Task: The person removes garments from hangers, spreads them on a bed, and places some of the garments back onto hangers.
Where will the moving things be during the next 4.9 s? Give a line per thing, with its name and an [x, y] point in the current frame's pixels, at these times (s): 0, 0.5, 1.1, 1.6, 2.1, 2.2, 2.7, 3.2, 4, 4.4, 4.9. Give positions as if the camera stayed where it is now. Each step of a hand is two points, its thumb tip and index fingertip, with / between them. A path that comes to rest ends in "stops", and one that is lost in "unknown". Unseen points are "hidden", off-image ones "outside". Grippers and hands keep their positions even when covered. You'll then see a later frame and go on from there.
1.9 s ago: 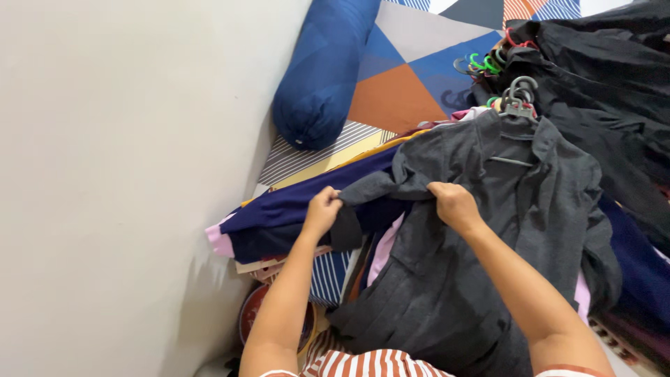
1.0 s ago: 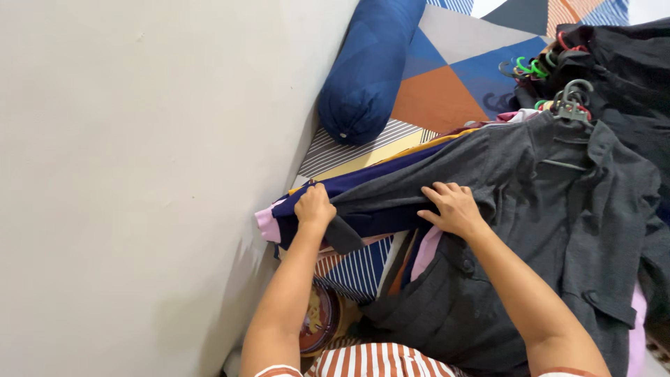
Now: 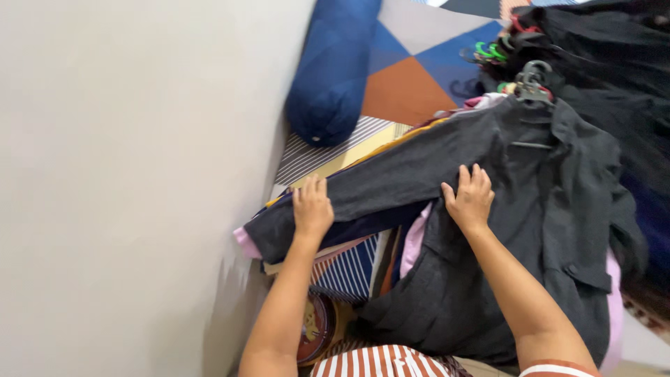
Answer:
dark gray jacket on a hanger: [513, 225] [478, 210] [486, 204] [493, 198] [492, 197] [495, 200] [496, 204] [477, 207] [491, 208] [486, 209] [484, 208]
left hand: [326, 199]/[320, 177] [391, 243]/[386, 236] [379, 252]/[371, 253] [391, 279]/[388, 272] [368, 263]/[372, 266] [365, 263]/[370, 267] [387, 278]/[370, 259] [421, 287]/[418, 284] [405, 275]/[397, 259] [374, 270]/[368, 271] [389, 273]/[387, 274]
right hand: [443, 186]/[463, 166] [435, 227]/[469, 218] [446, 248]/[476, 238] [469, 277]/[502, 267] [503, 283]/[504, 277] [508, 287]/[510, 281] [506, 290]/[513, 285] [520, 298]/[529, 302] [444, 284]/[437, 287] [439, 300]/[430, 292] [476, 305]/[465, 286]

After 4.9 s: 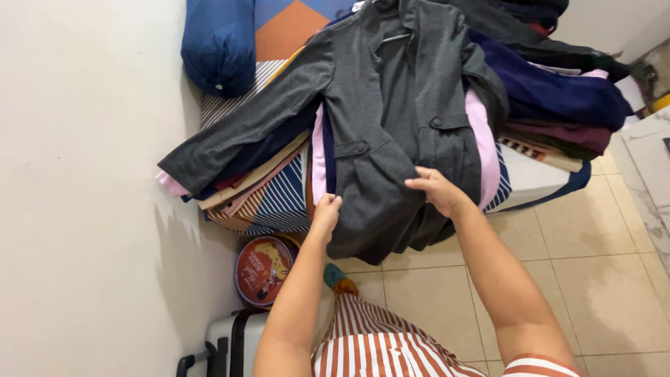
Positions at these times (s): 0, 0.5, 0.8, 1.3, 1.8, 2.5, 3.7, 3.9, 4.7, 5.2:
dark gray jacket on a hanger: [396, 107] [396, 107] [389, 108] [384, 117] [388, 134] [386, 119] [382, 94] [388, 93] [384, 122] [399, 106]
left hand: [342, 196]/[342, 199] [343, 198]/[333, 194] [361, 148]/[354, 145] [376, 90]/[374, 87] [375, 82]/[371, 85] [388, 86]/[385, 68] [409, 151]/[413, 132] [429, 155]/[432, 141] [457, 97]/[468, 81] [481, 63]/[487, 54]
right hand: [407, 182]/[397, 174] [411, 198]/[408, 191] [410, 157]/[409, 158] [393, 96]/[398, 95] [411, 84]/[417, 83] [397, 94]/[393, 97] [453, 183]/[453, 183] [476, 179]/[476, 180] [475, 149]/[486, 148] [529, 106]/[530, 109]

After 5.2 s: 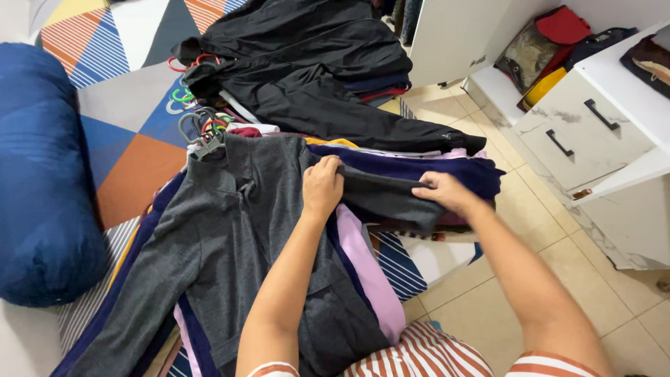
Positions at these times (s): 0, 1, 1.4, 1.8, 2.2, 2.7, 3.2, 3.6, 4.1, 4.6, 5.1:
dark gray jacket on a hanger: [262, 257] [256, 239] [254, 242] [258, 243] [254, 256] [248, 258] [256, 239] [257, 234] [261, 222] [255, 233] [259, 234]
left hand: [338, 175]/[341, 164] [365, 168]/[352, 145] [366, 184]/[352, 156] [353, 197]/[343, 167] [309, 262]/[291, 238] [302, 347]/[274, 306] [301, 340]/[296, 313] [304, 304]/[303, 282] [337, 287]/[323, 277] [308, 314]/[304, 297] [306, 310]/[309, 303]
right hand: [417, 192]/[419, 192] [499, 147]/[499, 124] [492, 197]/[496, 175] [434, 188]/[447, 159] [352, 256]/[346, 218] [339, 343]/[320, 307] [352, 290]/[359, 286] [344, 299]/[352, 283] [358, 280]/[364, 269] [370, 266]/[375, 263] [359, 280]/[376, 271]

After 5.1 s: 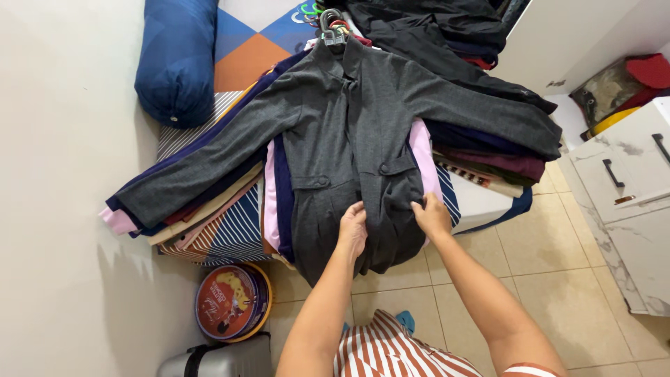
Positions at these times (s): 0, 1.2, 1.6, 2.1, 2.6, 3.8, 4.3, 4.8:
dark gray jacket on a hanger: [348, 136] [349, 130] [344, 142] [332, 113] [325, 119] [328, 98] stops
left hand: [364, 206]/[368, 202] [367, 249]/[358, 241] [352, 218]/[349, 222] [335, 128]/[330, 129] [341, 110]/[326, 104] [346, 103]/[340, 79] [441, 100]/[437, 82] [544, 141]/[543, 132]
right hand: [412, 202]/[427, 200] [424, 196]/[427, 192] [405, 188]/[418, 171] [359, 135]/[364, 130] [350, 106]/[350, 103] [353, 112]/[357, 92] [443, 120]/[458, 98] [569, 138]/[596, 119]

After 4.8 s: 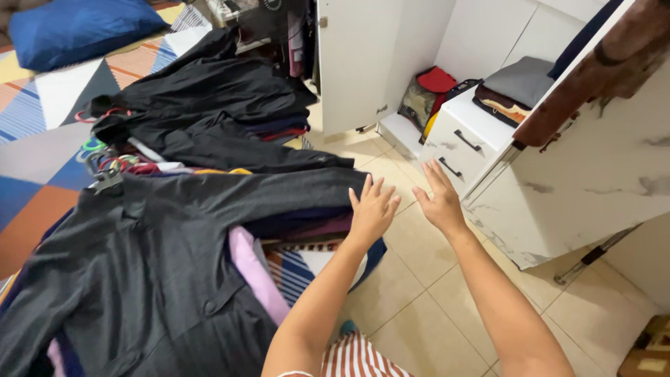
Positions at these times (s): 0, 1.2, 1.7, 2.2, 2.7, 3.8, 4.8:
navy SpongeBob sweatshirt on a red hanger: [588, 34] [588, 34] [588, 34] [588, 34] [588, 34] outside outside
left hand: [398, 199]/[393, 188] [466, 68]/[465, 66] [461, 13]/[463, 17] outside outside outside outside
right hand: [415, 189]/[425, 164] [474, 76]/[486, 63] [486, 31]/[496, 23] outside outside outside outside

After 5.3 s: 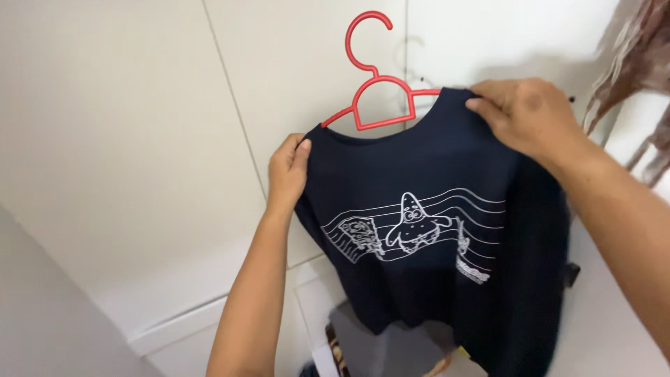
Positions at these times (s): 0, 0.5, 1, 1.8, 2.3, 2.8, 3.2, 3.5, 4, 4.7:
navy SpongeBob sweatshirt on a red hanger: [424, 230] [354, 372] outside outside hidden hidden hidden hidden hidden hidden
left hand: [308, 142]/[313, 145] [240, 297]/[234, 290] outside unknown
right hand: [469, 103]/[472, 91] [419, 243]/[435, 242] [284, 367]/[294, 359] outside unknown

